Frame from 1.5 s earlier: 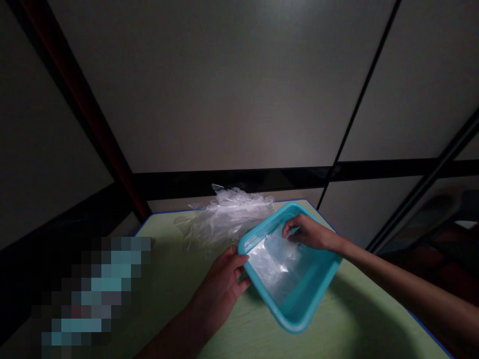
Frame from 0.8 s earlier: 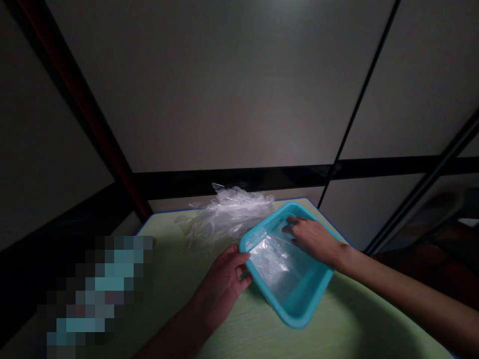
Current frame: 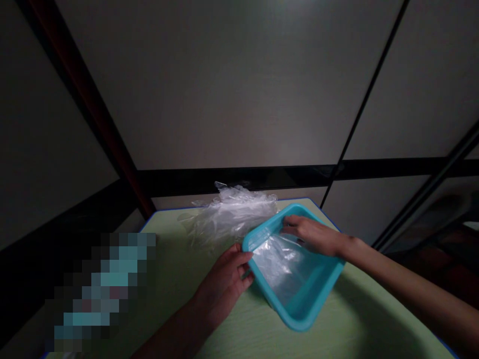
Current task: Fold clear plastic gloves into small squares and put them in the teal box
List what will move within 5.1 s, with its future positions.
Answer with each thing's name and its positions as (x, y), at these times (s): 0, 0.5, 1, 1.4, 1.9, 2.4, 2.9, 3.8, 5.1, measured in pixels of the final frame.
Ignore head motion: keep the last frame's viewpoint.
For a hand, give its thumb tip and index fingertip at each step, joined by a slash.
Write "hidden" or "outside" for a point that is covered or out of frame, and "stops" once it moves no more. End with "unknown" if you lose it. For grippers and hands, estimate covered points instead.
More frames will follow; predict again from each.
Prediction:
teal plastic box: (294, 266) (294, 266) (293, 267) (293, 268) (297, 272) (303, 279) (303, 281) (304, 281) (311, 218)
folded clear plastic glove: (280, 261) (278, 262) (279, 263) (280, 262) (281, 268) (284, 270) (283, 270) (285, 272) (307, 216)
right hand: (297, 238)/(283, 240) (292, 257)/(282, 244) (294, 254)/(280, 244) (292, 238)/(283, 238) (299, 258)/(276, 269) (285, 283)/(272, 284) (287, 275)/(277, 277) (297, 290)/(276, 290) (334, 190)/(329, 187)

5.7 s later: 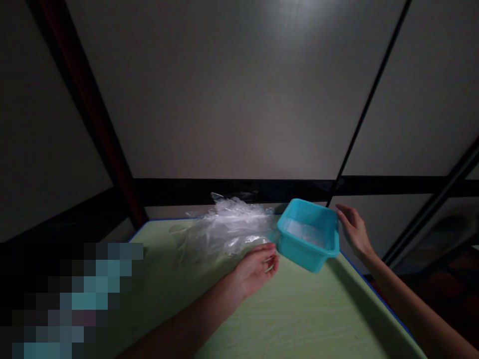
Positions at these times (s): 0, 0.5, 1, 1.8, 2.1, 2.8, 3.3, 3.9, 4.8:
clear plastic glove: hidden hidden (230, 231) (228, 232) (228, 232) (219, 241) (214, 291) outside outside
right hand: (338, 210)/(336, 206) (264, 246)/(256, 243) (221, 243)/(232, 225) (219, 248)/(216, 240) (214, 251)/(214, 240) (215, 272)/(207, 252) outside outside (237, 354)/(230, 316)

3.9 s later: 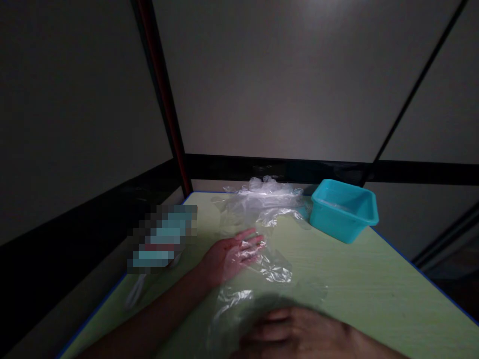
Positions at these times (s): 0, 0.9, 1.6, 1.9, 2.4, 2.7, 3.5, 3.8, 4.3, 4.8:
clear plastic glove: (258, 284) (266, 308) (279, 298) (279, 298) (282, 299) (286, 304) (284, 303) (282, 303) (283, 304) (286, 306)
left hand: (244, 242)/(255, 231) (245, 252)/(261, 235) (244, 249)/(246, 218) (238, 243)/(236, 218) (272, 310)/(289, 290) outside/(302, 306) outside/(304, 309) outside/(304, 310) outside/(303, 309) outside/(306, 318)
right hand: outside (290, 277)/(279, 256) (300, 260)/(290, 240) (298, 249)/(293, 236) (288, 251)/(281, 245) (280, 261)/(276, 243) (279, 262)/(280, 228) (284, 251)/(292, 219) (292, 239)/(304, 216) (281, 260)/(268, 244)

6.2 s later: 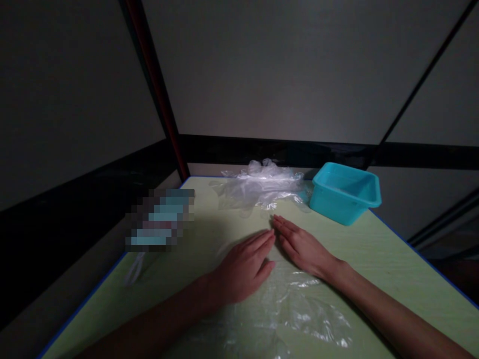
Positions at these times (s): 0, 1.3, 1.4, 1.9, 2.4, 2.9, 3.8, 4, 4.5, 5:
clear plastic glove: (278, 286) (268, 279) (269, 278) (273, 273) stops
left hand: (271, 263)/(277, 239) (238, 264)/(244, 235) (237, 265)/(243, 236) (294, 245)/(290, 220) (291, 243)/(287, 221) (251, 243)/(255, 224) (254, 246)/(256, 224) (254, 244)/(255, 223) (244, 245)/(244, 222) (282, 257)/(277, 230)
right hand: (281, 239)/(271, 221) (290, 230)/(281, 214) (291, 229)/(282, 213) (292, 227)/(283, 214) (293, 227)/(284, 213) (292, 227)/(283, 213) (276, 235)/(270, 214) stops

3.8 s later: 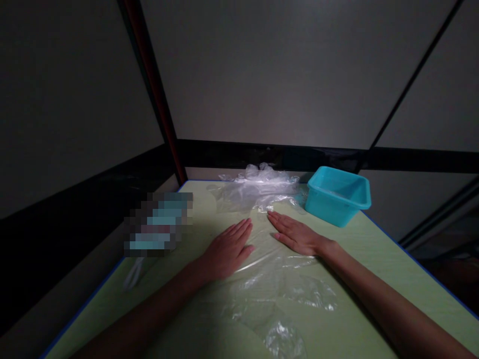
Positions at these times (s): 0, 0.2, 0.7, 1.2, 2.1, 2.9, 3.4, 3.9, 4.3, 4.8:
left hand: (252, 248)/(254, 227) (252, 247)/(253, 226) (242, 247)/(242, 225) (280, 259)/(274, 233) (251, 259)/(252, 233) (252, 261)/(252, 232) (247, 262)/(245, 232) (259, 259)/(250, 227) (299, 260)/(291, 232) (252, 256)/(253, 231)
right hand: (274, 237)/(267, 217) (274, 236)/(267, 216) (273, 235)/(267, 216) (274, 235)/(267, 217) (279, 230)/(271, 213) (290, 258)/(285, 230) (289, 265)/(286, 230) stops

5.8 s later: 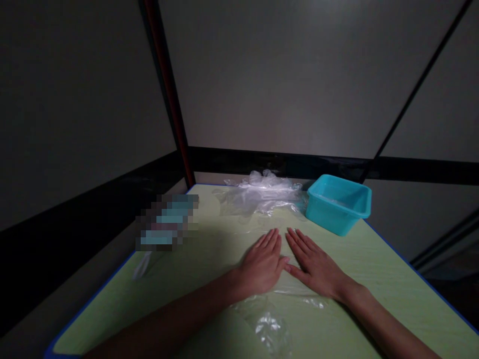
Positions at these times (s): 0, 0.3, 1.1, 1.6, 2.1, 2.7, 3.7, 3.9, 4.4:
clear plastic glove: (268, 275) (270, 276) (267, 277) (269, 277) (269, 277) (269, 276) (260, 270) (261, 269) (264, 271)
left hand: (287, 258)/(282, 238) (271, 259)/(269, 238) (231, 256)/(228, 235) (285, 262)/(281, 241) (261, 263)/(264, 240) (255, 264)/(256, 238) unknown

